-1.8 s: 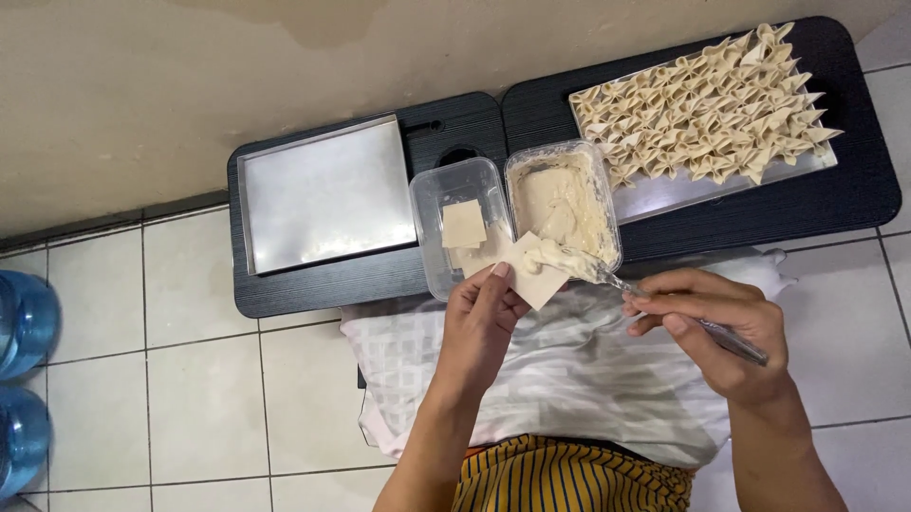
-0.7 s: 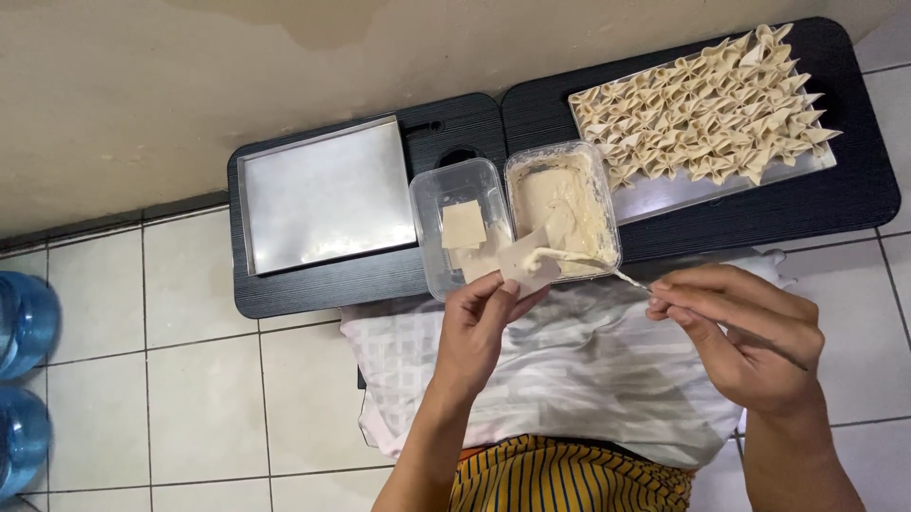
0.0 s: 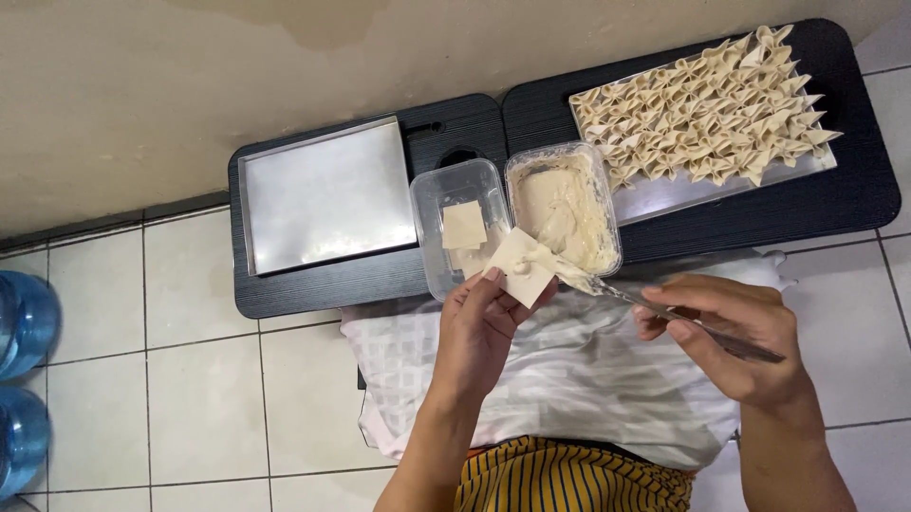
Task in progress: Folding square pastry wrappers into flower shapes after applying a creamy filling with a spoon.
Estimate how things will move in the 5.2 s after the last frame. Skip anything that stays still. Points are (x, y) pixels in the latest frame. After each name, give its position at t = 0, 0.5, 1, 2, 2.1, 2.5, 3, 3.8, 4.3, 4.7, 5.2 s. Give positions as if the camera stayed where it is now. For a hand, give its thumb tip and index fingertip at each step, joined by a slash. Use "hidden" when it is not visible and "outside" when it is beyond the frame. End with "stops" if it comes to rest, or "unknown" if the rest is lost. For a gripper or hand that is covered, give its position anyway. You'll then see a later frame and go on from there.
metal fork: (652, 306) (670, 295) (659, 294) (645, 308) (644, 303) (660, 291) (672, 297) (615, 250) (586, 288) stops
square pastry wrapper: (522, 266) (521, 260) (528, 260) (518, 261) (515, 260) (509, 254) (510, 258) (507, 261) (518, 264) (534, 269) (538, 276)
left hand: (493, 274)/(530, 266) (492, 273)/(521, 263) (510, 276)/(540, 277) (493, 270)/(526, 267) (489, 266)/(521, 263) (482, 260)/(497, 286) (485, 260)/(505, 272) (482, 263)/(498, 248) (492, 266)/(508, 250) (507, 272)/(523, 256) (504, 285)/(525, 267)
right hand: (676, 334)/(656, 297) (676, 313)/(668, 299) (673, 316)/(669, 297) (660, 335)/(648, 310) (667, 331)/(655, 312) (683, 305)/(668, 289) (691, 317)/(683, 289) (615, 255)/(612, 248) (679, 241)/(703, 204) (559, 290)/(557, 290) (553, 295)/(557, 292)

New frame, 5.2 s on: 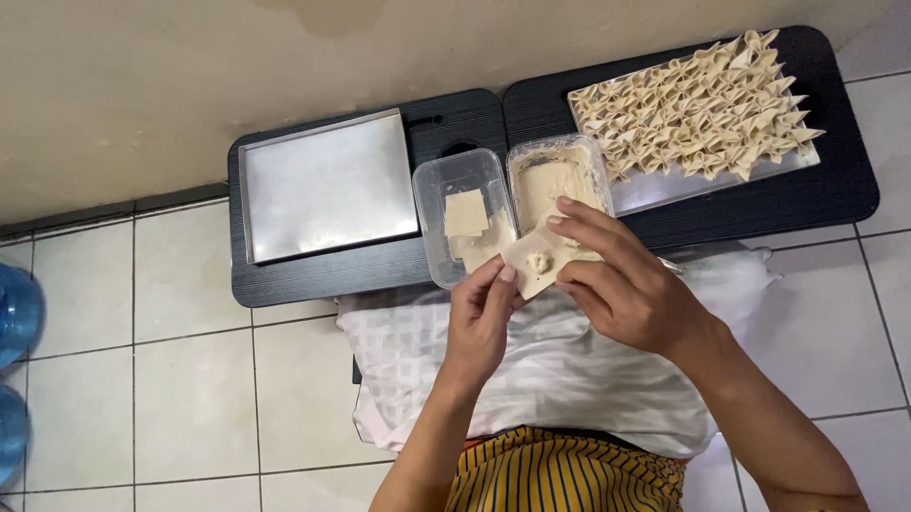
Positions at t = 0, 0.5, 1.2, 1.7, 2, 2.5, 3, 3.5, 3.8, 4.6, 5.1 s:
square pastry wrapper: (538, 262) (543, 280) (538, 283) (536, 283) (543, 282) (553, 277) (550, 285) (551, 269) (551, 274) (554, 290) (541, 262)
left hand: (503, 273)/(523, 255) (558, 307)/(556, 275) (554, 298)/(555, 291) (549, 288)/(556, 293) (551, 292)/(561, 292) (535, 293)/(551, 280) (551, 294)/(555, 297) (542, 280)/(535, 276) (547, 291)/(546, 278) (566, 305)/(554, 293) (527, 277)/(521, 270)
right hand: (554, 276)/(558, 274) (563, 287)/(571, 286) (559, 275)/(563, 283) (561, 268)/(563, 275) (561, 268)/(568, 261) (570, 263)/(574, 253) (571, 273)/(573, 264) (571, 268)/(575, 251) (566, 268)/(571, 258) (568, 276)/(578, 282) (558, 275)/(574, 273)

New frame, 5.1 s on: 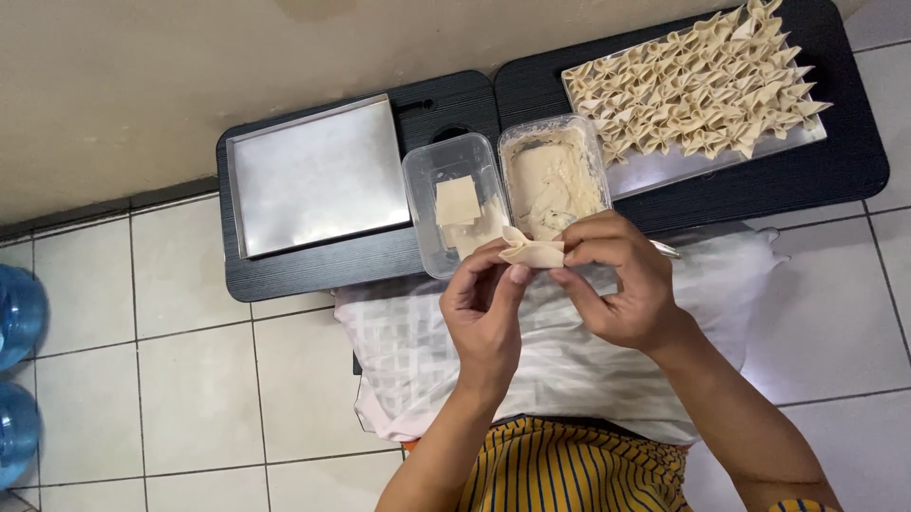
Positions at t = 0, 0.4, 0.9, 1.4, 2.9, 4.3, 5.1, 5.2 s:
square pastry wrapper: (534, 252) (529, 249) (530, 244) (526, 258) (526, 280) (519, 297) (522, 304) (523, 304)
left hand: (520, 268)/(514, 261) (521, 264)/(513, 256) (519, 261)/(514, 255) (525, 270)/(519, 260) (529, 292)/(514, 281) (518, 299)/(514, 288) (520, 305)/(519, 297) (520, 305)/(519, 297)
right hand: (551, 265)/(568, 263) (549, 267)/(556, 254) (548, 251)/(545, 255) (550, 261)/(543, 258) (533, 281)/(558, 258) (522, 294)/(527, 291) (528, 299)/(530, 296) (529, 298)/(529, 295)

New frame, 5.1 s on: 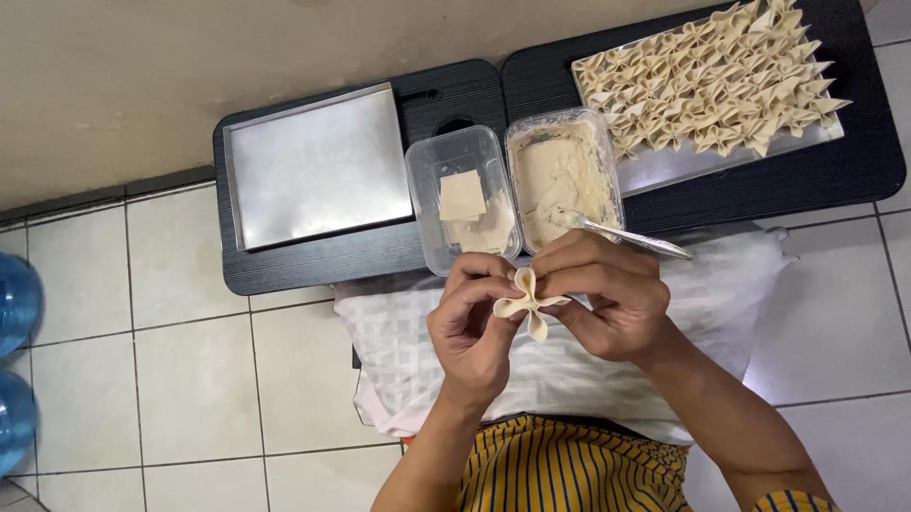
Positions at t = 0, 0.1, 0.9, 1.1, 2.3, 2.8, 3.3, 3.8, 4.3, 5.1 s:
square pastry wrapper: (530, 303) (531, 303) (550, 285) (555, 282) (705, 157) (703, 151) (703, 151) (703, 151) (695, 154) (692, 158)
left hand: (527, 304)/(526, 295) (528, 304)/(526, 295) (538, 281)/(545, 269) (541, 274)/(541, 261) (544, 275)/(556, 266) stops
right hand: (536, 298)/(538, 295) (538, 297)/(536, 294) (564, 267)/(549, 254) (576, 265)/(568, 264) (720, 158)/(720, 151) (739, 153)/(752, 146) (716, 157)/(714, 142) (713, 157)/(713, 148) (707, 158)/(698, 148) (709, 166)/(699, 157)

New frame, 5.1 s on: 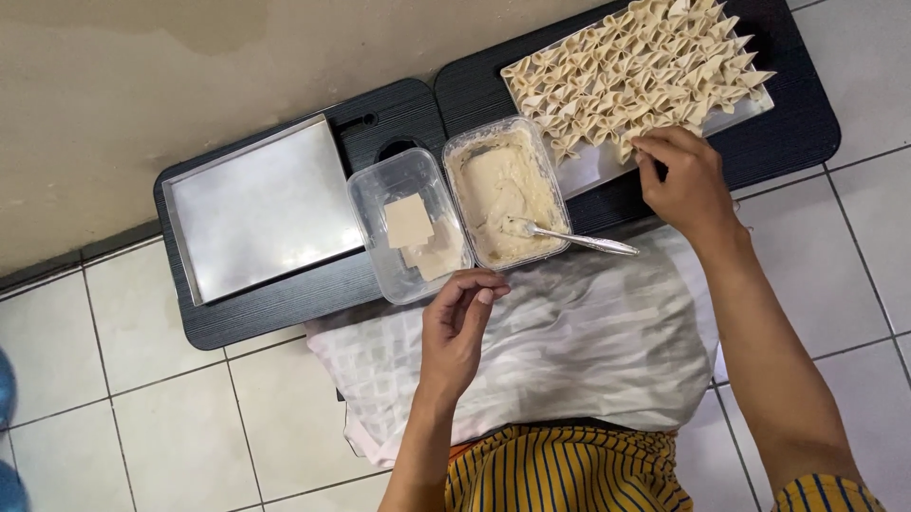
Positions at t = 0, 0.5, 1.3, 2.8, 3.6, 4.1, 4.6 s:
metal fork: (571, 238) (571, 238) (571, 238) (553, 232) (553, 210) (574, 213) (570, 212)
square pastry wrapper: (407, 220) (407, 220) (407, 220) (382, 226) (422, 273) (439, 269) (427, 273)
left hand: (488, 289)/(499, 284) (486, 291)/(497, 285) (474, 292)/(490, 286) (350, 244)/(370, 245) (412, 266)/(407, 258) (432, 261)/(429, 255) (420, 270)/(418, 263)
right hand: (641, 152)/(630, 145) (641, 153)/(636, 142) (631, 165)/(634, 159) (585, 250)/(577, 229) (591, 199)/(577, 207) (604, 192)/(582, 209) (615, 186)/(592, 204)

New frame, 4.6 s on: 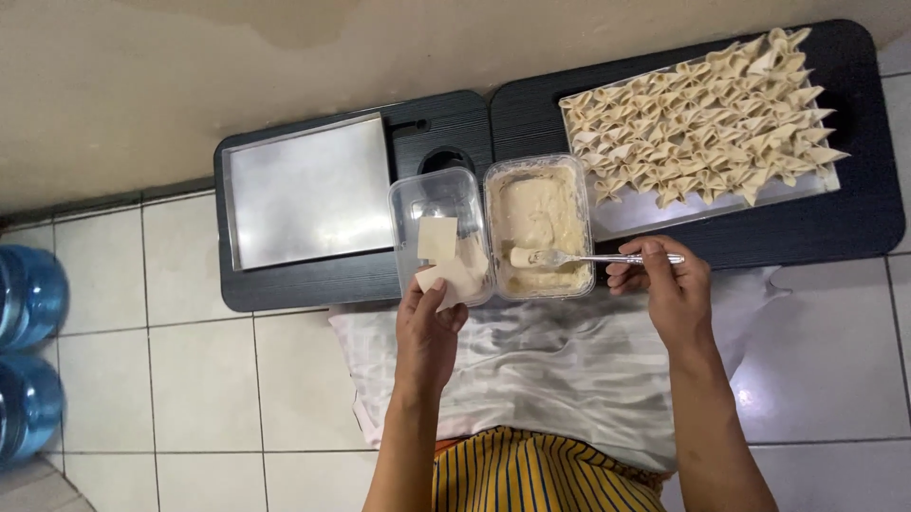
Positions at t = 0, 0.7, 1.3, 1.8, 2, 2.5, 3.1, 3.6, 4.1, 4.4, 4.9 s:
metal fork: (598, 259) (600, 235) (617, 242) (655, 247) (668, 246) (615, 242) (601, 218) (619, 220) (631, 221) (588, 216) (618, 217)
square pastry wrapper: (446, 282) (436, 242) (454, 240) (475, 241) (480, 240) (453, 230) (446, 233) (455, 233) stops
left hand: (439, 281)/(439, 272) (429, 243)/(439, 237) (443, 242)/(454, 241) (462, 245)/(476, 241) (467, 243)/(481, 240) (438, 233)/(453, 230) (432, 237)/(446, 235) (441, 238)/(452, 244) (445, 239)/(461, 236) stops
right hand: (650, 241)/(622, 252) (680, 229)/(654, 236) (715, 244)/(684, 250) (765, 248)/(731, 255) (754, 253)/(744, 256) (668, 245)/(659, 240) (636, 221)/(632, 219) (682, 221)/(666, 220) (698, 228)/(685, 223) (616, 221)/(608, 219) (681, 222)/(666, 218)

